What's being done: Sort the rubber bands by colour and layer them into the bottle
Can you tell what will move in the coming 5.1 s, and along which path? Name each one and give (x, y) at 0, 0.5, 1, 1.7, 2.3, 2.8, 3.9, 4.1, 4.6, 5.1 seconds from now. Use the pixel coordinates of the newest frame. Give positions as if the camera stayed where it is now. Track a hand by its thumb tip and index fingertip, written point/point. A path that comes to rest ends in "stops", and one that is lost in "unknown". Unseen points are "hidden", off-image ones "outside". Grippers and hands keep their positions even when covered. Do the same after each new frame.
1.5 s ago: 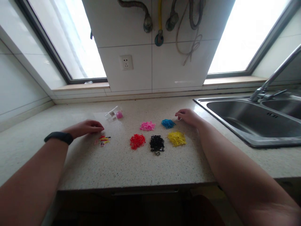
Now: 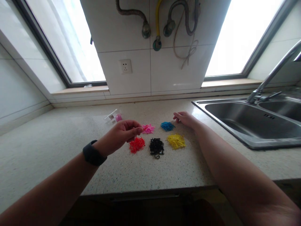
red rubber band: (143, 131) (150, 134) (145, 131) (147, 133) (149, 138) (137, 153) stops
left hand: (142, 130)/(141, 133) (145, 134)/(144, 137) (143, 129)/(142, 132) (144, 132)/(143, 135) (145, 138)/(144, 138) (138, 150)/(136, 153) (107, 128)/(104, 131) stops
right hand: (174, 114)/(174, 120) (173, 114)/(174, 120) (174, 114)/(174, 119) (173, 114)/(174, 119) (173, 115)/(173, 119) (173, 115)/(173, 119) (173, 116)/(173, 120) (173, 116)/(173, 120) (172, 117)/(173, 120) (163, 110)/(160, 113)

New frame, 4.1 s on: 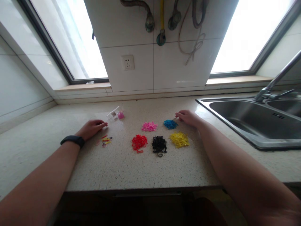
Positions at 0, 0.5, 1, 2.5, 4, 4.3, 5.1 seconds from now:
black rubber band: (110, 138) (110, 138) (110, 138) (111, 138) (166, 119) (165, 121) (161, 135)
right hand: (176, 114)/(176, 118) (176, 115)/(176, 119) (167, 108)/(164, 111) (114, 135)/(115, 134) (169, 120)/(170, 120) (168, 122)/(169, 122) (164, 134)/(164, 133)

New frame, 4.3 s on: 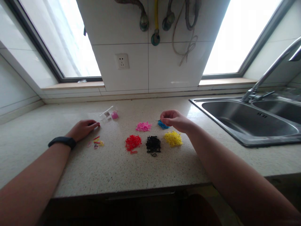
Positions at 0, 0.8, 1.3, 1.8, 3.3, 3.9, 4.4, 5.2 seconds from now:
black rubber band: (159, 121) (155, 134) (157, 149) (157, 151) hidden hidden hidden hidden
red rubber band: (97, 138) (97, 138) (97, 138) (97, 138) (97, 138) (111, 125) (138, 129) (146, 128)
left hand: (100, 125)/(99, 127) (100, 125)/(99, 127) (100, 125)/(99, 127) (100, 125)/(99, 127) (95, 140)/(93, 142) (110, 127)/(108, 127) (135, 130)/(134, 131) (145, 133)/(142, 136)
right hand: (161, 121)/(162, 121) (157, 133)/(158, 133) (161, 148)/(160, 149) (158, 132)/(157, 131) (171, 117)/(171, 117) stops

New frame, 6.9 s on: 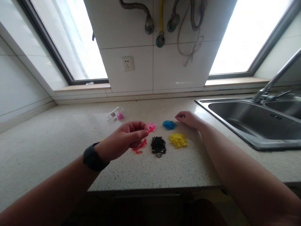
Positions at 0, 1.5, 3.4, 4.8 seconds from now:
yellow rubber band: hidden (107, 141) (106, 140) (165, 120)
left hand: (148, 132)/(146, 133) (103, 122)/(102, 124) stops
right hand: (177, 118)/(176, 118) (178, 119)/(175, 119) (108, 142)/(107, 141) (166, 121)/(167, 121)

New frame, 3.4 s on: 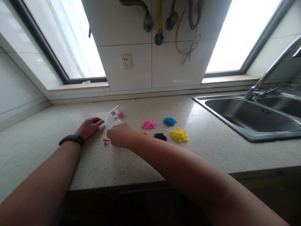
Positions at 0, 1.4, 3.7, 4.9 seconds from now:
yellow rubber band: (108, 139) (166, 117) (168, 116) (181, 131)
right hand: (110, 140)/(109, 139) (168, 117)/(169, 118) (172, 119)/(174, 117) (184, 131)/(183, 130)

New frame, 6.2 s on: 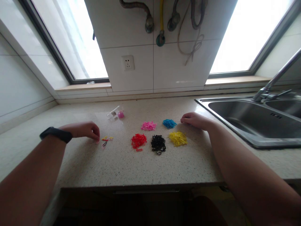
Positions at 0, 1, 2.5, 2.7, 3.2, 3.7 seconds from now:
pink rubber band: (98, 143) (126, 136) (156, 134) (159, 137) (153, 127) (148, 125)
left hand: (99, 140)/(98, 139) (126, 136)/(122, 134) (151, 139)/(153, 137) (152, 142)/(157, 141) (150, 128)/(149, 127) (146, 125)/(145, 125)

